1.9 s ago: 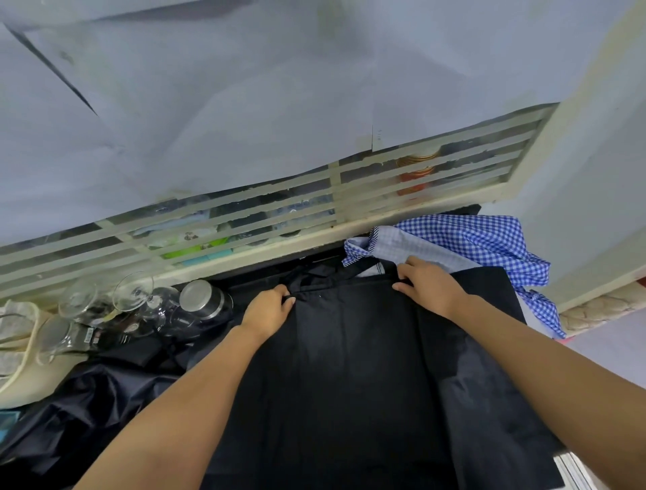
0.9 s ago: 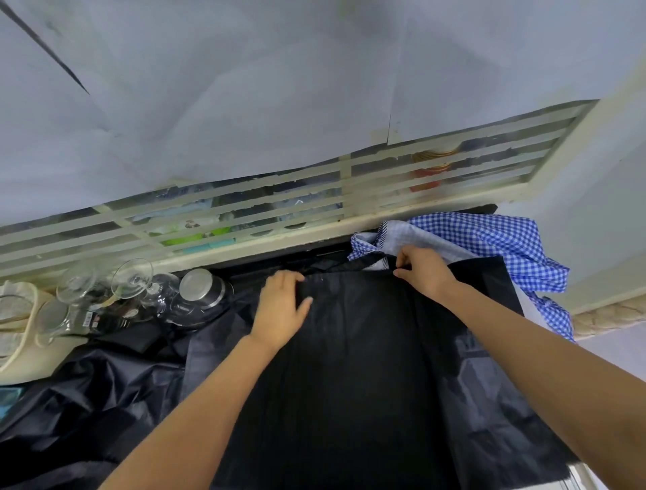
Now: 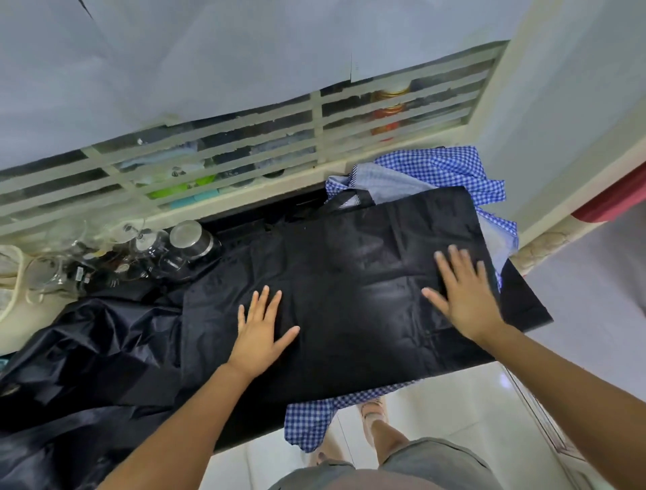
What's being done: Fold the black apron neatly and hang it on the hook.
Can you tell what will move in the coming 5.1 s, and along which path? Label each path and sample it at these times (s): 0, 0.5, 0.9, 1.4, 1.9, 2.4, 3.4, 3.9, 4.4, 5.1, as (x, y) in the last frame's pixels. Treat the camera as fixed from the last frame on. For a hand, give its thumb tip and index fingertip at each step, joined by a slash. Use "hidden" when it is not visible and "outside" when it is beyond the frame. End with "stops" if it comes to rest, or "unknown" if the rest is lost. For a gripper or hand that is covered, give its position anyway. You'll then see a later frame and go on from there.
black apron with yellow COOKING print: (343, 298) (339, 306) (337, 308) (335, 380) (315, 347) (313, 343) (309, 346) (317, 342) (318, 341) (351, 296)
left hand: (296, 327)/(278, 290) (273, 402)/(277, 356) (194, 415)/(216, 361) (145, 434)/(164, 429) (161, 394)/(160, 395) (166, 372)/(158, 385) (312, 359)/(281, 324) (339, 375)/(289, 321) (325, 359)/(289, 322) (350, 320)/(342, 309)
right hand: (423, 285)/(437, 264) (387, 390)/(350, 351) (443, 353)/(411, 324) (511, 320)/(488, 313) (420, 249)/(420, 259) (416, 274)/(419, 266) (436, 297)/(459, 282) (460, 292)/(476, 292) (377, 336)/(376, 338) (413, 259)/(419, 280)

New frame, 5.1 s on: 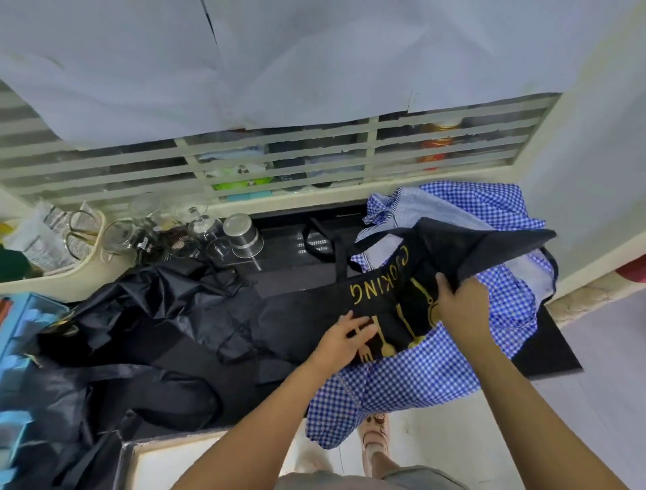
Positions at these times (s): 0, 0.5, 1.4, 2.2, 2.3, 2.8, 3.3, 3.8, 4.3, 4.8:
black apron with yellow COOKING print: (378, 303) (321, 328) (325, 324) (328, 319) (331, 320) (350, 290) (367, 325) (357, 344) (344, 322) (329, 304)
left hand: (374, 326)/(367, 316) (254, 330)/(256, 346) (244, 311)/(244, 319) (320, 344)/(301, 309) (329, 350)/(313, 320) (364, 364)/(346, 309) (340, 371)/(362, 326) (331, 390)/(352, 351) (322, 345)/(323, 334) (303, 327)/(310, 323)
right hand: (444, 277)/(448, 296) (340, 361)/(317, 327) (406, 377)/(374, 324) (376, 333)/(375, 295) (379, 295)/(391, 281) (391, 279)/(391, 275) (395, 378)/(395, 389) (409, 348)/(381, 348) (411, 338)/(373, 327) (363, 300)/(359, 301)

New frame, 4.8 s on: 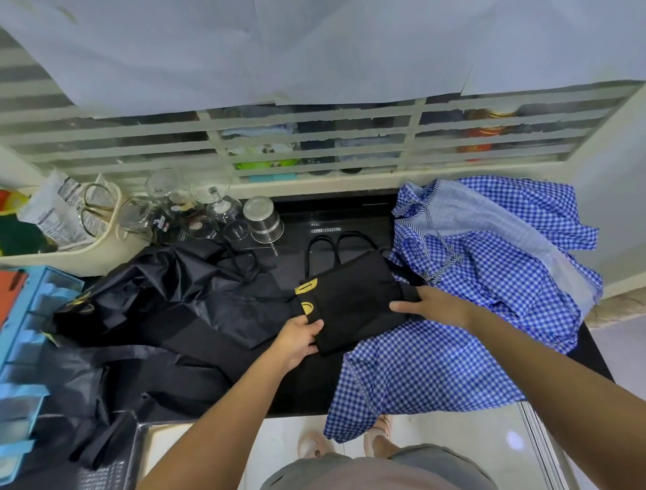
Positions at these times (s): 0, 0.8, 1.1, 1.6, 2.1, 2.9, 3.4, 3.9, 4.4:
black apron with yellow COOKING print: (351, 301) (358, 298) (353, 297) (342, 309) (332, 313) (347, 311) (336, 269) (388, 263) (370, 263)
left hand: (323, 322)/(329, 318) (351, 349)/(347, 304) (340, 341)/(342, 298) (307, 339)/(322, 316) (299, 315)/(287, 310) (338, 315)/(312, 295) (328, 259)/(331, 260) (269, 248)/(277, 243) (366, 256)/(385, 261)
right hand: (389, 301)/(384, 301) (406, 296)/(420, 262) (375, 328)/(362, 286) (376, 324)/(370, 316) (366, 301)/(381, 305) (364, 298)/(382, 299) (366, 247)/(372, 259) (384, 262)/(377, 247) (365, 268)/(360, 247)

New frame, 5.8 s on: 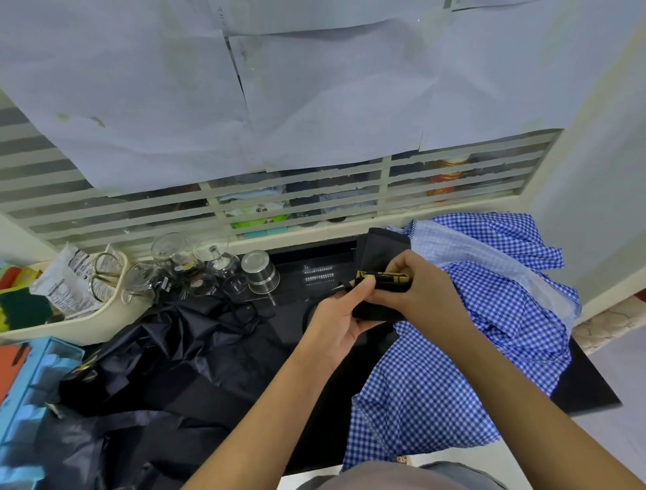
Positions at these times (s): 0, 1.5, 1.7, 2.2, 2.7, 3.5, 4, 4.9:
black apron with yellow COOKING print: (382, 275) (380, 339) (377, 334) (380, 322) (361, 307) (378, 265) (374, 260) (326, 267)
left hand: (374, 281)/(385, 280) (364, 333)/(379, 336) (363, 329)/(380, 330) (366, 307)/(373, 313) (369, 293)/(358, 287) (388, 264)/(371, 258) (352, 248)/(354, 251) (303, 250)/(323, 255)
right hand: (364, 289)/(384, 278) (391, 337)/(381, 335) (373, 375)/(381, 332) (387, 324)/(385, 310) (373, 307)/(361, 298) (394, 201)/(388, 209) (424, 168)/(402, 203) (326, 273)/(335, 281)

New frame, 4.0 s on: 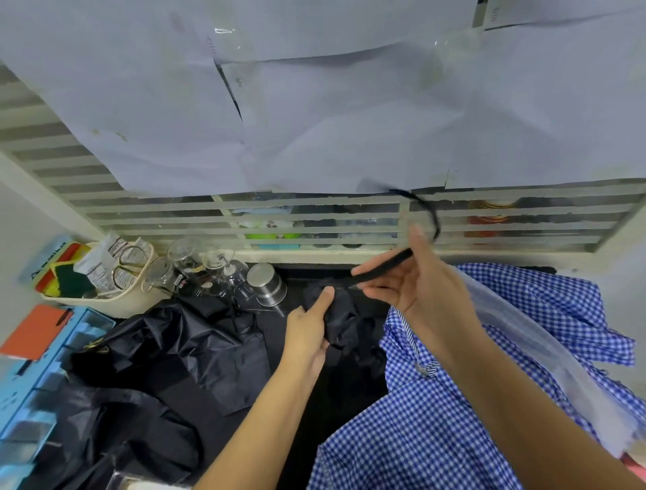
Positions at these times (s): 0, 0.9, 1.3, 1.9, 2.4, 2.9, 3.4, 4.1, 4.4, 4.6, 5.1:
black apron with yellow COOKING print: (341, 318) (297, 309) (262, 308) (268, 303) (264, 304) (275, 279) (277, 273) (260, 262) (257, 265) (248, 263) (247, 261)
left hand: (334, 292)/(339, 295) (282, 285)/(302, 293) (270, 287)/(288, 292) (263, 293)/(295, 266) (259, 270)/(270, 267) (276, 261)/(273, 253) (275, 253)/(274, 251) (251, 240)/(259, 240) (253, 246)/(255, 252) (243, 244)/(249, 246) (250, 241)/(239, 247)
right hand: (408, 228)/(365, 269) (288, 320)/(298, 329) (304, 294)/(301, 290) (292, 278)/(278, 276) (295, 294)/(280, 293) (256, 323)/(285, 290) (272, 306)/(273, 284) (276, 293)/(265, 296) (275, 307)/(273, 299) (263, 309)/(266, 305) (271, 323)/(270, 319)

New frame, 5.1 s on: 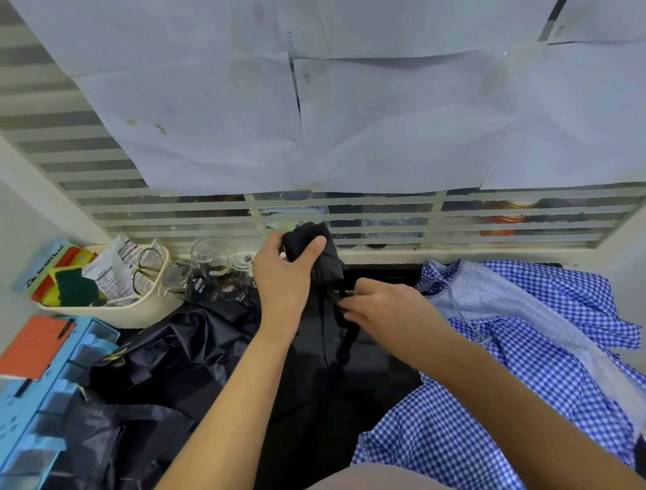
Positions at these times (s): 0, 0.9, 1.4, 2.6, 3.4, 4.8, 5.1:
black apron with yellow COOKING print: (316, 258) (353, 300) (341, 281) (334, 360) (308, 395) (297, 378) (302, 375)
left hand: (320, 236)/(310, 243) (354, 261)/(361, 257) (340, 259)/(347, 243) (312, 371)/(323, 360) (292, 403)/(298, 386) (298, 355)/(296, 347) (303, 364)/(302, 352)
right hand: (343, 319)/(339, 315) (351, 236)/(347, 237) (355, 263)/(340, 298) (335, 335)/(343, 347) (311, 387)/(317, 389) (293, 369)/(298, 376) (302, 359)/(304, 364)

